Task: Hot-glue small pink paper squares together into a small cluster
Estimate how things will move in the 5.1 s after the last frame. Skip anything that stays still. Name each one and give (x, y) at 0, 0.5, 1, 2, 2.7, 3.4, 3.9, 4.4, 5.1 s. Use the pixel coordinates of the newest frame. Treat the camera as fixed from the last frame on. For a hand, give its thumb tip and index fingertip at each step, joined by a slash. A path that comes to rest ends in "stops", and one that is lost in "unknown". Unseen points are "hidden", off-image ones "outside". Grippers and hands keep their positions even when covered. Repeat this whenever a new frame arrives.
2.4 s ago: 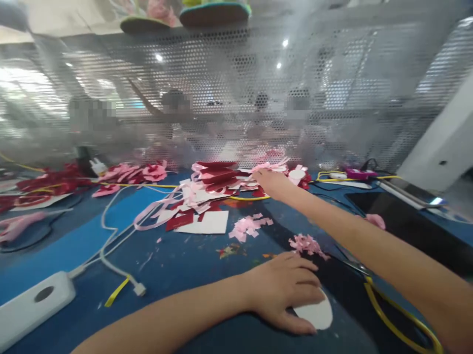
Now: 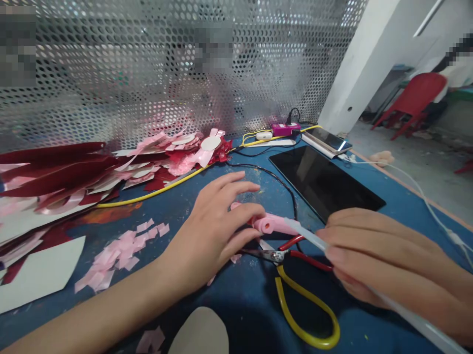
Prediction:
pink hot glue gun: (266, 223) (266, 225) (270, 228) (309, 210) (254, 241) (277, 251) (275, 254) (262, 310) outside
long translucent glue stick: hidden hidden (368, 294) (393, 208) (369, 245) (365, 300) (359, 293) outside outside
small pink paper square: hidden hidden hidden outside (153, 327) (165, 346) outside (175, 344) (173, 339)
left hand: (255, 226)/(263, 218) (257, 228)/(264, 218) (265, 230)/(268, 220) outside/(167, 343) (145, 324)/(140, 331) (178, 275)/(182, 269) outside/(193, 318) (177, 338)/(191, 298) (178, 333)/(186, 304)

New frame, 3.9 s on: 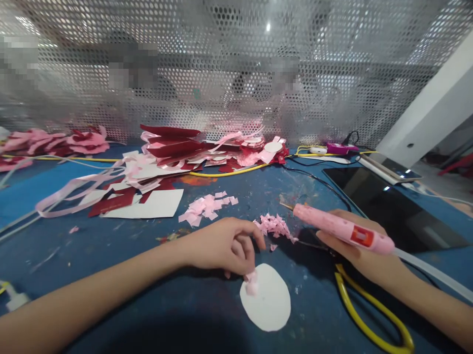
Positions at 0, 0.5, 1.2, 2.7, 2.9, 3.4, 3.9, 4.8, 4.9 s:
pink hot glue gun: (342, 228) (331, 264) (306, 343) (312, 318) (313, 312) (317, 309) (323, 307) (326, 290) (326, 287)
long translucent glue stick: (438, 275) (422, 332) outside hidden hidden hidden hidden outside outside
small pink paper square: (251, 277) (247, 270) (247, 265) (255, 253) (256, 253) (255, 254) (254, 255) (248, 232) (247, 228)
small pink paper square: (251, 288) (239, 289) (251, 258) stops
left hand: (253, 275)/(262, 257) (251, 265)/(257, 246) (253, 261)/(256, 246) (246, 240)/(251, 241) (244, 254)/(256, 250) (252, 261)/(261, 247) (256, 259)/(260, 248) (250, 232)/(244, 216) (250, 228)/(242, 210)

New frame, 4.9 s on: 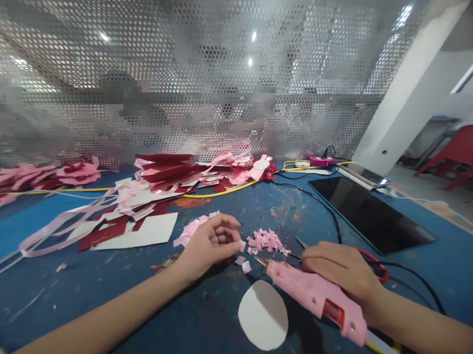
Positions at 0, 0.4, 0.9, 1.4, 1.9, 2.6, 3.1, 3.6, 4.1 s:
pink hot glue gun: (314, 293) (333, 270) (321, 259) (319, 261) (318, 263) (317, 241) (318, 204) stops
long translucent glue stick: (381, 345) (409, 331) (372, 299) (369, 295) (373, 300) (373, 289) (399, 194) (393, 196) (393, 196)
small pink paper square: (242, 246) (242, 241) (261, 227) (265, 231) (264, 233) stops
left hand: (245, 245)/(237, 228) (243, 237)/(233, 221) (262, 225)/(247, 211) (263, 230)/(250, 215) (263, 233)/(252, 218) (262, 232)/(253, 218) (261, 231)/(250, 217) (263, 235)/(252, 220) (263, 234)/(253, 222)
right hand: (317, 275)/(303, 274) (331, 254)/(316, 245) (325, 247)/(312, 245) (320, 250)/(315, 255) (319, 251)/(318, 259) (321, 240)/(314, 239) (313, 214)/(325, 220) (324, 255)/(335, 259) (275, 241)/(270, 238)

